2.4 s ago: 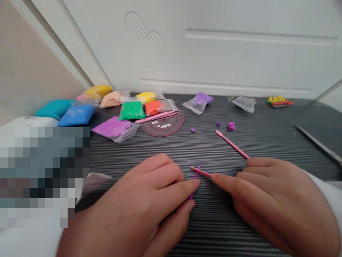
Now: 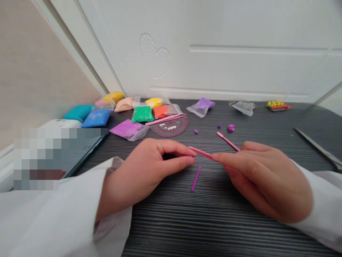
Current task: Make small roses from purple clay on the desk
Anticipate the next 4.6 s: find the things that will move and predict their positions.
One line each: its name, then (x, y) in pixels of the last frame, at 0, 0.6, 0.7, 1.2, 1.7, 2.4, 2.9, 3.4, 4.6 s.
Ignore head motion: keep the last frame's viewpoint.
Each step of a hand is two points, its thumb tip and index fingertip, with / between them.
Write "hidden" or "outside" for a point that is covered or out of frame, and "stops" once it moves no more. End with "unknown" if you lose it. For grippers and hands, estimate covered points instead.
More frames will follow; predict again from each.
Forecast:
pink plastic clay knife: (211, 156) (211, 155) (211, 155) (212, 156) (212, 157) (212, 157) (212, 156) (213, 174) (211, 173)
left hand: (196, 159)/(199, 160) (192, 154)/(194, 151) (192, 154)/(194, 155) (191, 152)/(193, 144) (190, 152)/(186, 156) (191, 156)/(190, 145) (192, 162)/(184, 161) (188, 154)/(193, 152) (191, 158)/(187, 159)
right hand: (231, 172)/(211, 160) (234, 171)/(214, 160) (233, 172)/(214, 160) (234, 172)/(213, 160) (232, 172)/(213, 161) (232, 172)/(214, 161) (233, 170)/(213, 160) (231, 189)/(216, 180) (229, 185)/(214, 181)

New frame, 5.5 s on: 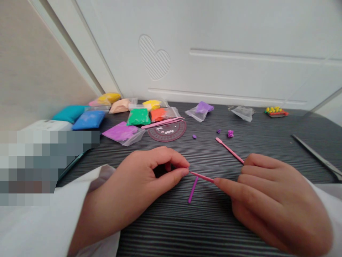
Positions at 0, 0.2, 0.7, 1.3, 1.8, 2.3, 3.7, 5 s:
pink plastic clay knife: (212, 181) (211, 183) (211, 184) (210, 185) (210, 185) (212, 179) (212, 188) (217, 160)
left hand: (189, 170)/(189, 170) (188, 173)/(189, 172) (186, 175)/(190, 174) (187, 177)/(191, 175) (188, 177)/(191, 177) (182, 168)/(188, 164) (185, 208)/(192, 206) (196, 174)/(202, 173)
right hand: (230, 198)/(214, 188) (232, 195)/(217, 191) (229, 202)/(215, 194) (226, 198)/(214, 191) (229, 196)/(216, 194) (231, 196)/(214, 185) (230, 202)/(217, 193) (231, 175)/(214, 159)

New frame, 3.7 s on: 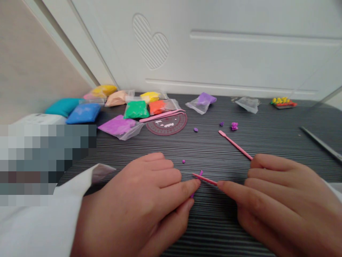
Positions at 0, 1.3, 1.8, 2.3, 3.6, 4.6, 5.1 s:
pink plastic clay knife: (215, 183) (220, 154) (222, 152) (220, 154) (218, 156) stops
small purple clay bit: (201, 173) (202, 169) (190, 159) (179, 150) hidden hidden hidden
left hand: (186, 204)/(193, 202) (197, 169)/(204, 168) (201, 169)/(202, 171) (182, 153)/(187, 149) (184, 154)/(172, 154) (182, 155)/(184, 149) (181, 156)/(183, 153)
right hand: (235, 199)/(220, 189) (236, 170)/(218, 154) (237, 166)/(219, 152) (238, 168)/(219, 154) (236, 172)/(217, 158) stops

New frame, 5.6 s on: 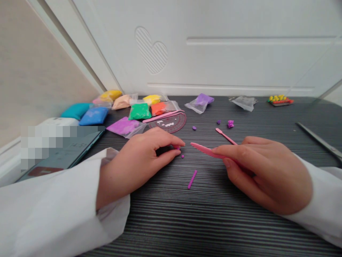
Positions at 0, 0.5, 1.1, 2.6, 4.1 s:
pink plastic clay knife: (212, 153) (212, 153) (210, 179) (211, 174) (209, 171)
small purple clay bit: (180, 150) (187, 152) stops
left hand: (180, 154)/(185, 147) (177, 152)/(185, 147) (180, 189)/(195, 193) (181, 171)/(190, 174) (186, 190)/(197, 188)
right hand: (227, 164)/(210, 153) (228, 164)/(211, 153) (227, 194)/(214, 187) (225, 193)/(214, 181) (224, 182)/(214, 181)

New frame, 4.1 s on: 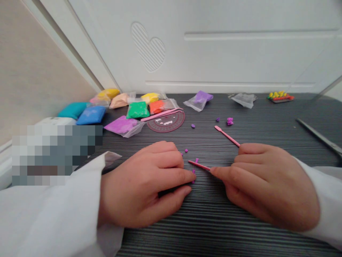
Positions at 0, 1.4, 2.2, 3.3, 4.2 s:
pink plastic clay knife: (208, 169) (209, 167) (214, 164) (212, 169) (219, 144)
small purple clay bit: (197, 160) hidden (185, 160) hidden hidden
left hand: (185, 189)/(196, 186) (189, 167)/(193, 168) (183, 163)/(186, 170) (180, 146)/(180, 133) (178, 144)/(180, 140)
right hand: (223, 180)/(213, 179) (229, 179)/(212, 172) (240, 179)/(223, 174) (237, 179)/(218, 178) (230, 159)/(223, 159)

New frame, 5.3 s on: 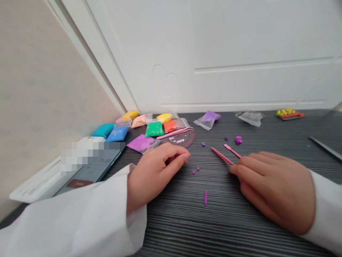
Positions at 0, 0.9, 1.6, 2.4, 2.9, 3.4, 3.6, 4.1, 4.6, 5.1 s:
pink plastic clay knife: (229, 161) (228, 161) (228, 160) (228, 160) (228, 160) (227, 159) (226, 175) (225, 201) stops
left hand: (189, 157)/(189, 161) (192, 162)/(187, 163) (189, 159)/(189, 157) (191, 162)/(194, 158) (193, 169)/(197, 168) (192, 164)/(196, 162) (191, 162)/(193, 162) (189, 163)/(192, 165) (192, 169)/(195, 168) (204, 202)/(210, 201)
right hand: (240, 177)/(231, 178) (240, 179)/(232, 179) (240, 177)/(233, 180) (240, 177)/(232, 178) (238, 177)/(232, 177) (244, 175)/(230, 171) (253, 192)/(230, 183) (256, 212)/(231, 214) (256, 209)/(234, 217) (253, 210)/(227, 216)

